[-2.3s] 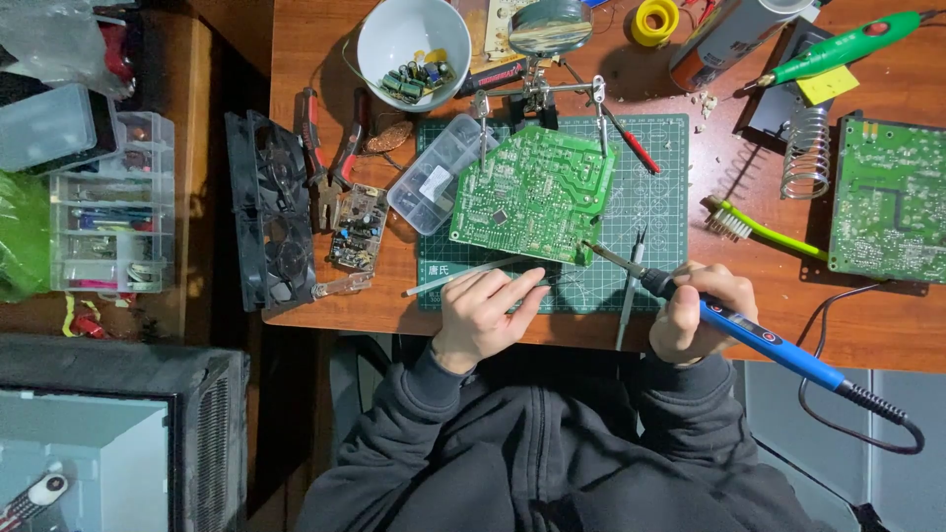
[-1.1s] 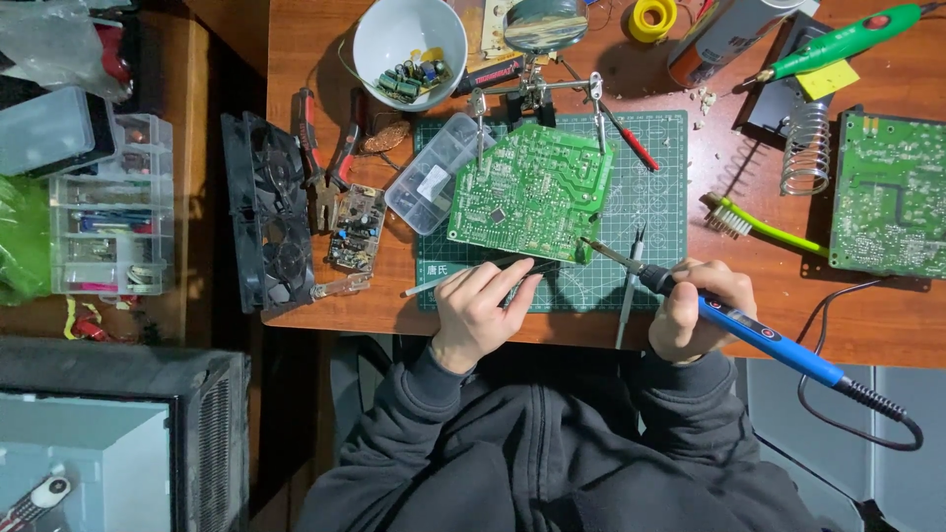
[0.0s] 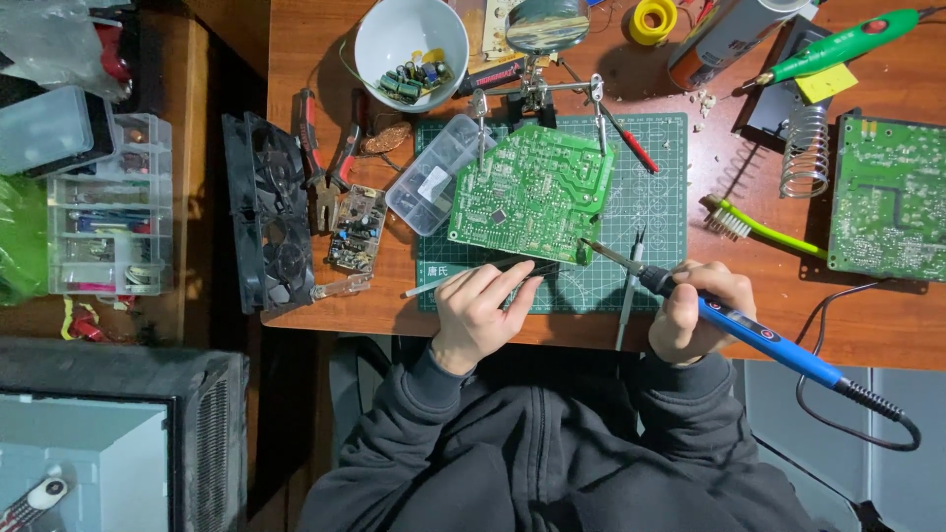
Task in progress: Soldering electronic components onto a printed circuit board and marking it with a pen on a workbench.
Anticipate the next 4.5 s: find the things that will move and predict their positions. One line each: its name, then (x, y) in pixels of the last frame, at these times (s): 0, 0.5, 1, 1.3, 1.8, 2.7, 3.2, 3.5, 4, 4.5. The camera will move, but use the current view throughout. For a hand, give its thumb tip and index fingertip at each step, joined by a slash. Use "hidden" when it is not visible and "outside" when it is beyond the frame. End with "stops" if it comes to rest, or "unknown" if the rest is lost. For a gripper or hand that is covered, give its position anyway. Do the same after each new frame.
blue soldering iron: (743, 327) (739, 325) (742, 324) (748, 326) (746, 326) (742, 352) (794, 346) (792, 307) (800, 224) (788, 224)
black tweezers: (535, 272) (536, 272) (536, 272) (538, 271) (538, 272) (544, 257) (563, 255) (572, 263) (567, 263) (569, 252)
left hand: (533, 278)/(531, 267) (534, 277)/(532, 266) (534, 278)/(532, 267) (535, 277)/(533, 266) (535, 278)/(533, 267) (521, 270)/(545, 254) (543, 266)/(562, 253) (552, 271)/(570, 260) (550, 269)/(568, 257) (549, 260)/(566, 250)
right hand: (685, 279)/(683, 281) (676, 280)/(678, 280) (681, 278)/(682, 280) (695, 281)/(690, 282) (689, 279)/(686, 280) (703, 293)/(710, 275) (783, 284)/(791, 270) (776, 246)/(782, 233) (781, 181)/(812, 185) (739, 225)/(779, 228)

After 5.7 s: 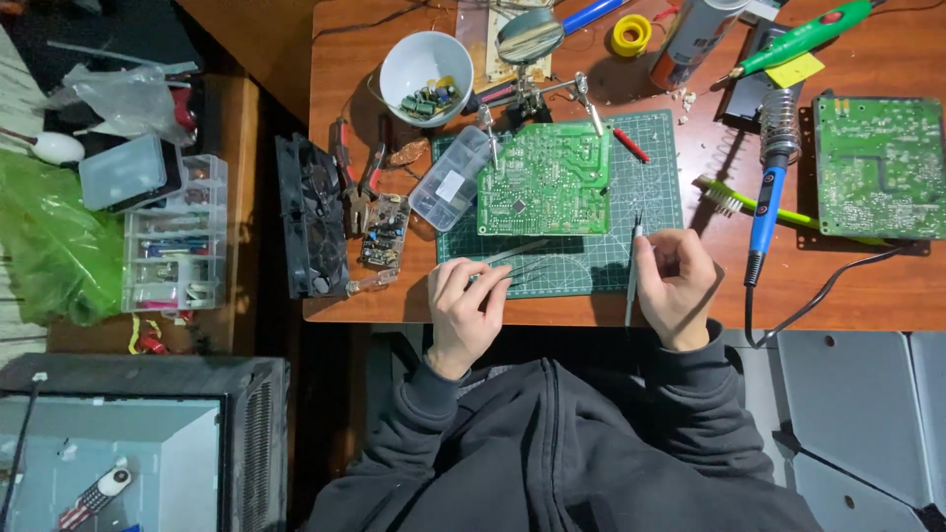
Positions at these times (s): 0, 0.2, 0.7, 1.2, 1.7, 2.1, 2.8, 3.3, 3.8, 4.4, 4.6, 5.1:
silver craft knife: (634, 269) (634, 269) (634, 269) (634, 269) (632, 267) (641, 270) (630, 268) (638, 313) (618, 314) (605, 321) stops
black tweezers: (513, 276) (488, 277) hidden hidden hidden hidden hidden hidden hidden hidden hidden hidden
thin gray metal file: (491, 259) (491, 259) (487, 259) (518, 263) (534, 279) (537, 275) (526, 280) (518, 281) (475, 302) stops
left hand: (507, 275)/(509, 270) (495, 273)/(496, 269) (466, 253)/(465, 243) (525, 268)/(522, 266) (564, 275)/(557, 268) (554, 271)/(550, 266) (550, 273)/(558, 267) (558, 275)/(560, 267) (557, 275)/(556, 268) (554, 279)/(560, 268) (556, 279)/(561, 267) (561, 275)/(561, 267)
right hand: (643, 236)/(647, 242) (643, 237)/(647, 243) (645, 236)/(647, 240) (622, 250)/(650, 266) (626, 258)/(646, 263) (635, 251)/(646, 261) (634, 269)/(639, 252) (611, 278)/(611, 287) (591, 287)/(598, 289) (584, 289)/(590, 296) (583, 289)/(591, 298) (586, 287)/(595, 303)

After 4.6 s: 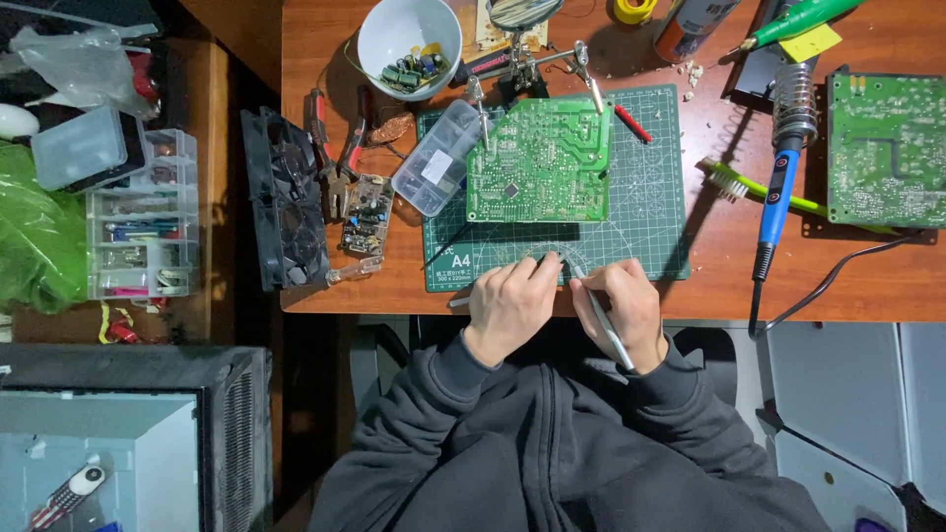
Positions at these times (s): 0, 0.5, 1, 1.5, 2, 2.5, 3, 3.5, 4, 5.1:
silver craft knife: (600, 316) (604, 314) (605, 314) (603, 310) (601, 304) (598, 304) (601, 304) (601, 307) (604, 310) (617, 290)
left hand: (551, 271)/(556, 259) (555, 266)/(556, 258) (559, 267)/(556, 267) (558, 267)/(559, 266) (560, 267)/(561, 267) (561, 265)/(553, 279) (560, 265)/(549, 284) (558, 264)/(552, 277) stops
right hand: (579, 281)/(587, 291) (581, 279)/(591, 296) (581, 278)/(590, 294) (580, 278)/(590, 288) (580, 275)/(590, 285) (577, 274)/(588, 289) (578, 279)/(591, 287) (582, 276)/(589, 289) (583, 278)/(593, 291) (598, 261)/(607, 269)

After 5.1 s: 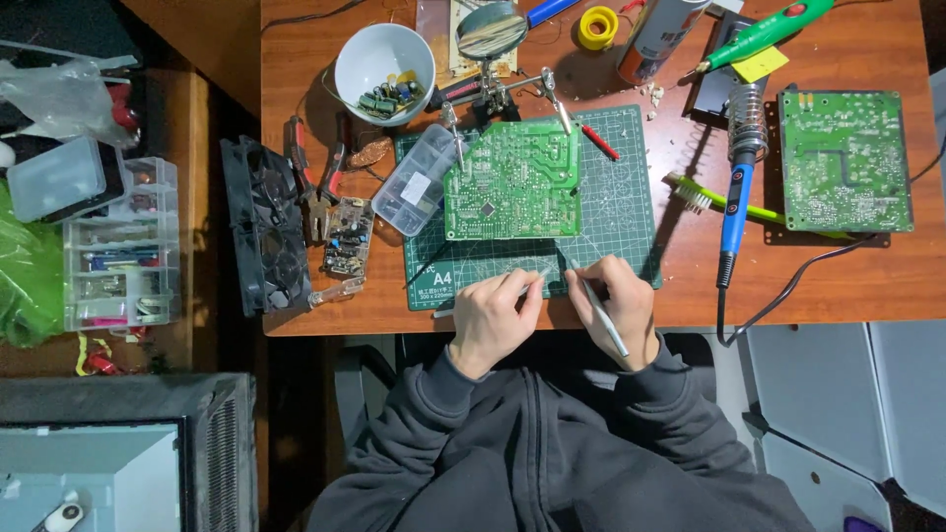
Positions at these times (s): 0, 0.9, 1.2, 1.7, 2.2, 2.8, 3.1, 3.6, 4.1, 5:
silver craft knife: (593, 301) (634, 295) (631, 299) (617, 319) (588, 320) (588, 320) (587, 321) (582, 321) (579, 321) (575, 314)
right hand: (574, 274)/(582, 281) (618, 260)/(625, 268) (613, 265)/(623, 272) (588, 282)/(599, 290) (566, 284)/(575, 298) (562, 281)/(574, 306) (560, 281)/(573, 304) (559, 287)/(569, 306) (556, 289)/(567, 305) (556, 281)/(565, 297)

